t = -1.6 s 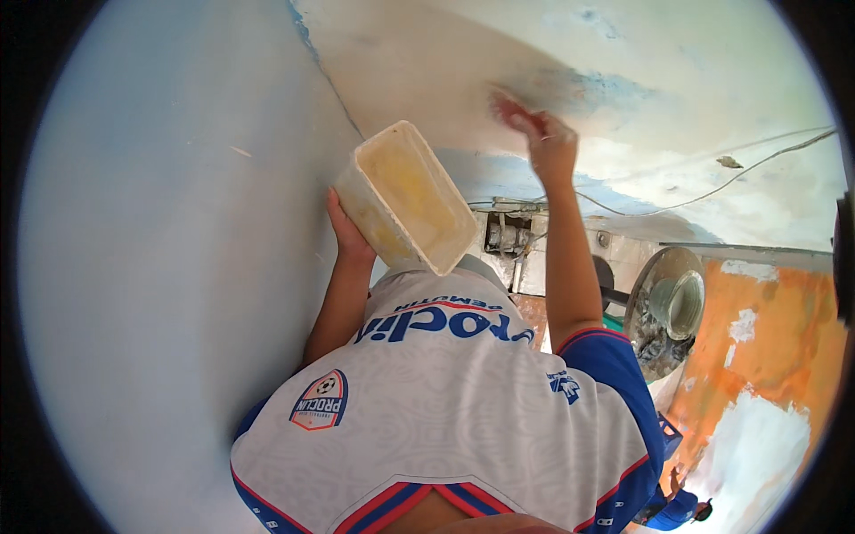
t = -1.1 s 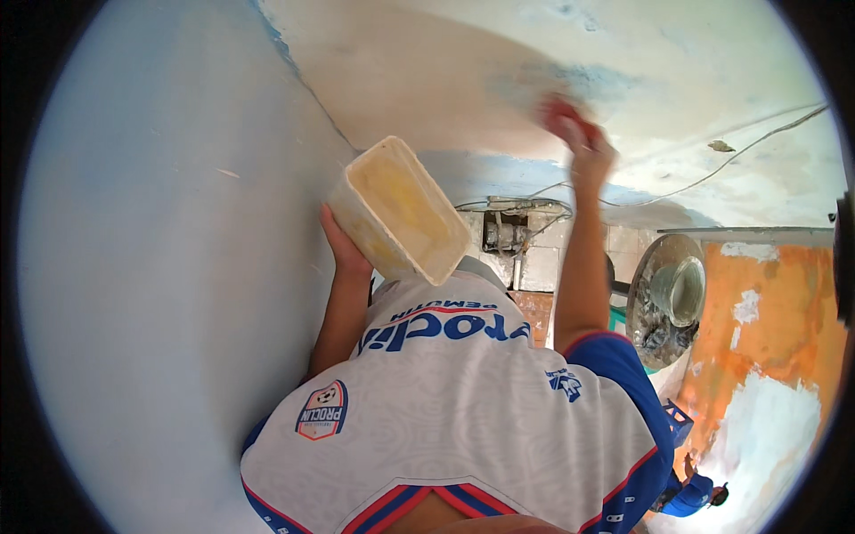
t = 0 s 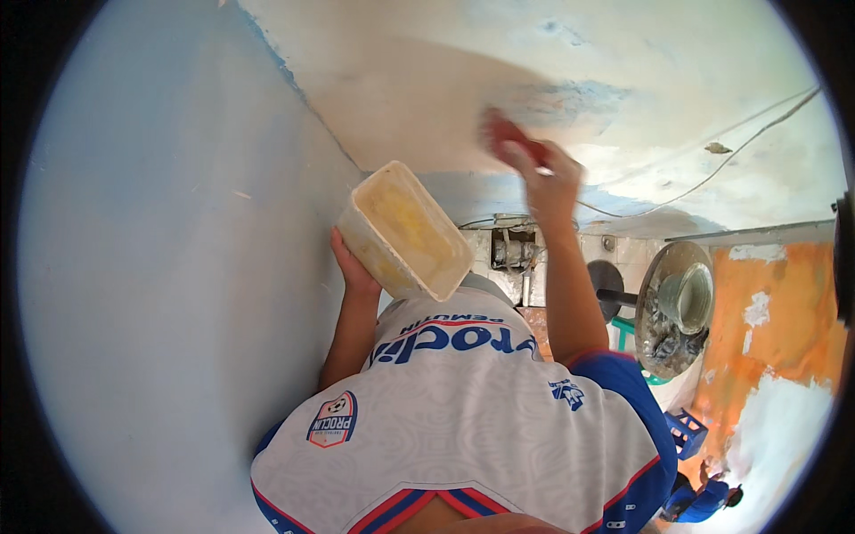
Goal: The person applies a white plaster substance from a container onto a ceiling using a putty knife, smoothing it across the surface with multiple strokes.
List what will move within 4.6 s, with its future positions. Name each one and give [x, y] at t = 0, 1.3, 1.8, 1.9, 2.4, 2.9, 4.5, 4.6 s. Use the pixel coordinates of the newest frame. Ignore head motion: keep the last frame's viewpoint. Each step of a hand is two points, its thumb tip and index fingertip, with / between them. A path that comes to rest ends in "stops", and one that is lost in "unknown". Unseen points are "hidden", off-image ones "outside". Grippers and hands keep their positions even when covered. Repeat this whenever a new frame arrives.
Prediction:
white plastic plaster tub: hidden [407, 238] [407, 238] [407, 238] [408, 238] hidden [555, 227] [554, 226]
red putty knife: [509, 138] [519, 129] [473, 117] [485, 96] [538, 127] [582, 134] [606, 267] [603, 265]
right hand: [525, 140]/[533, 141] [528, 135]/[537, 131] [493, 125]/[505, 120] [496, 110]/[507, 106] [542, 135]/[547, 135] [583, 142]/[586, 142] [611, 269]/[617, 263] [609, 266]/[614, 260]

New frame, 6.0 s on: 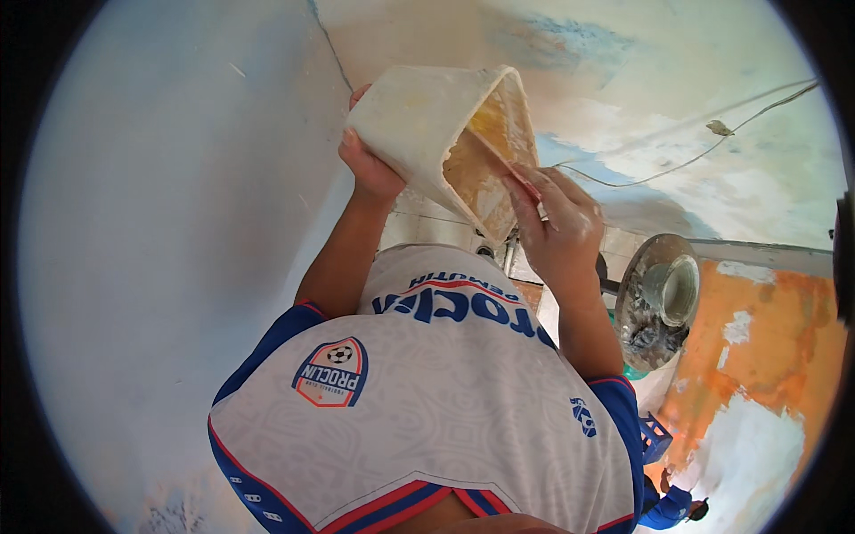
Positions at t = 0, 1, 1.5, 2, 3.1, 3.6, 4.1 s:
white plastic plaster tub: [448, 144] [430, 134] [428, 121] [415, 140] [396, 164] [393, 167] [395, 174]
red putty knife: [505, 167] [489, 182] [491, 147] [574, 63] [608, 68] [556, 71] [554, 74]
left hand: [342, 124]/[384, 86] [341, 123]/[392, 97] [351, 108]/[397, 86] [339, 127]/[382, 106] [321, 156]/[359, 135] [316, 160]/[356, 138] [319, 167]/[356, 146]
right hand: [511, 186]/[515, 167] [517, 208]/[517, 181] [516, 171]/[519, 148] [583, 79]/[585, 76] [612, 84]/[608, 78] [569, 80]/[569, 76] [564, 81]/[566, 84]

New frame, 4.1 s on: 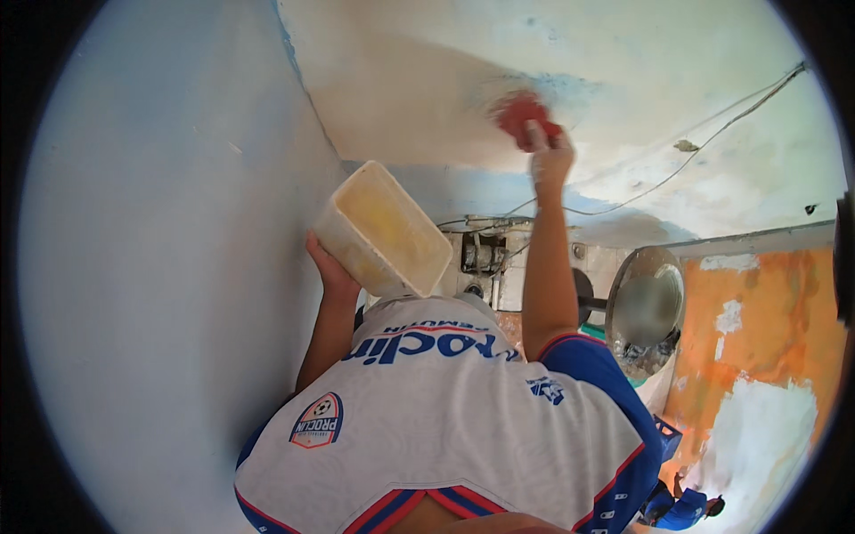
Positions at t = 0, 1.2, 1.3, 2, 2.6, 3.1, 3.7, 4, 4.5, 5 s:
white plastic plaster tub: [383, 232] [388, 234] [389, 230] [386, 227] [386, 224] [397, 219] [384, 206] [376, 210] [374, 205] [378, 203]
red putty knife: [524, 117] [553, 125] [486, 122] [501, 131] [536, 108] [569, 124] [472, 122] [556, 138] [478, 136] [459, 109]
left hand: [310, 232]/[343, 208] [309, 231]/[346, 207] [313, 228]/[351, 205] [312, 229]/[348, 202] [309, 235]/[338, 199] [320, 220]/[354, 188] [310, 204]/[343, 177] [302, 206]/[336, 178] [297, 197]/[333, 170] [300, 196]/[338, 168]
right hand: [534, 124]/[536, 126] [557, 132]/[560, 134] [501, 126]/[508, 122] [511, 138]/[518, 134] [541, 113]/[546, 112] [574, 133]/[577, 136] [488, 130]/[497, 133] [561, 147]/[566, 153] [487, 147]/[493, 145] [473, 117]/[486, 119]

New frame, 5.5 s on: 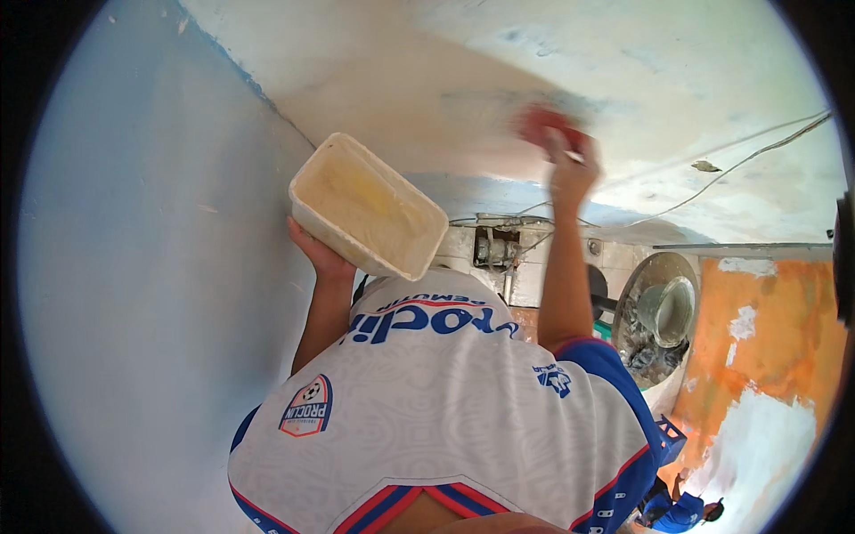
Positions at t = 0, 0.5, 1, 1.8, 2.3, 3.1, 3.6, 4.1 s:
white plastic plaster tub: [367, 208] [376, 213] [389, 218] [443, 210] [430, 215] [399, 192] [394, 179] [394, 170]
red putty knife: [548, 128] [603, 149] [581, 184] [504, 211] [563, 205] [440, 183] [432, 164] [455, 144]
left hand: [289, 217]/[321, 180] [302, 216]/[330, 178] [316, 223]/[347, 187] [366, 173]/[420, 157] [346, 179]/[399, 160] [324, 183]/[366, 159] [323, 183]/[341, 163] [328, 179]/[331, 162]
right hand: [552, 129]/[560, 130] [609, 168]/[613, 170] [594, 198]/[601, 191] [530, 206]/[530, 186] [588, 212]/[593, 201] [453, 198]/[456, 192] [444, 179]/[448, 173] [467, 159]/[472, 151]

